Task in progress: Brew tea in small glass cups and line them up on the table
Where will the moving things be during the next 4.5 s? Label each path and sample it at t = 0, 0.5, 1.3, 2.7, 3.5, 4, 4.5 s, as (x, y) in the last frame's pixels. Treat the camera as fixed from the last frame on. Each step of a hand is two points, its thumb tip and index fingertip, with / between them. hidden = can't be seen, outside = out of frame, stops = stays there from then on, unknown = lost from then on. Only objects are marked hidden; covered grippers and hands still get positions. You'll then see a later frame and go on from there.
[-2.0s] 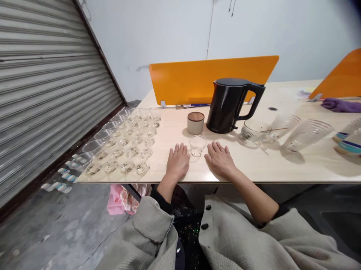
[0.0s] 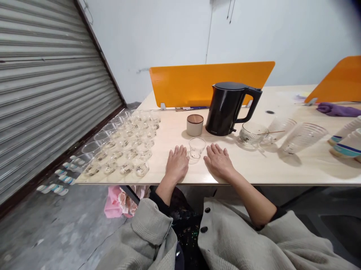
small thin metal spoon: (270, 133) (270, 133) (263, 136) (203, 146) (204, 143) (206, 143) (263, 132)
right hand: (206, 156)/(208, 147) (208, 155)/(209, 146) (273, 128)/(269, 131) (206, 137)/(206, 145) (213, 137)/(210, 142) (221, 138)/(217, 143) (277, 128)/(270, 132)

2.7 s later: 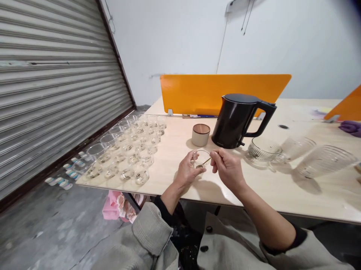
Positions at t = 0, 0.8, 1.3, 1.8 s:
small thin metal spoon: (206, 161) (207, 158) (210, 159) (275, 151)
right hand: (211, 151)/(210, 160) (218, 152)/(215, 157) (227, 156)/(222, 160) (291, 148)/(283, 151)

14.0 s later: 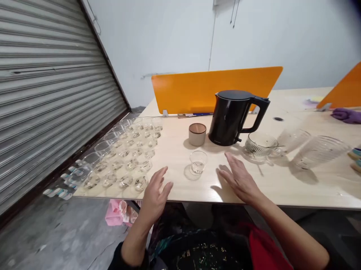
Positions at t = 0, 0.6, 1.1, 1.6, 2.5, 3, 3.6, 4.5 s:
small thin metal spoon: (272, 148) (272, 148) (272, 148) (272, 148) (272, 148) (272, 148) (276, 140) (202, 159)
left hand: (171, 180)/(168, 167) (196, 175)/(186, 158) stops
right hand: (221, 169)/(223, 153) (203, 177)/(209, 160) unknown

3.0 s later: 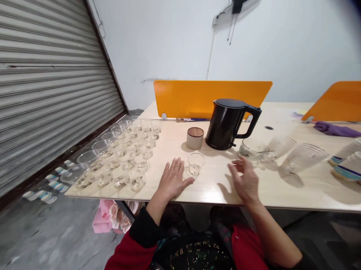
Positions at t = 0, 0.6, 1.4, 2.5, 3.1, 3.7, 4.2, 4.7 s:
small thin metal spoon: (263, 152) (267, 145) (199, 161) (262, 144) (262, 152) stops
left hand: (193, 178)/(183, 162) (193, 178)/(183, 161) (203, 171)/(192, 151) (180, 170)/(176, 156) (182, 170)/(181, 158) (198, 180)/(184, 163) stops
right hand: (230, 164)/(238, 154) (289, 146)/(282, 145) (203, 153)/(203, 158) (274, 141)/(271, 141) (270, 152)/(281, 146) (201, 179)/(207, 164) stops

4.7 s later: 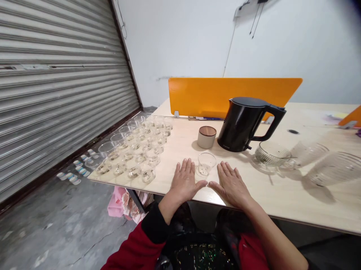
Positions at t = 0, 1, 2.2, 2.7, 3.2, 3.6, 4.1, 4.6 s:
small clear cup: (206, 164) (206, 164) (187, 137) (181, 125) (180, 125) stops
left hand: (207, 181)/(195, 163) (204, 179)/(194, 163) (204, 182)/(196, 165) (202, 183)/(199, 167) (201, 182)/(199, 169) (204, 184)/(197, 169) (200, 185)/(196, 172) (199, 186)/(195, 173)
right hand: (210, 180)/(218, 165) (208, 182)/(218, 165) (182, 138)/(189, 127) (177, 125)/(184, 116) (176, 124)/(184, 114) (192, 155)/(196, 139) outside (348, 170)/(343, 171)

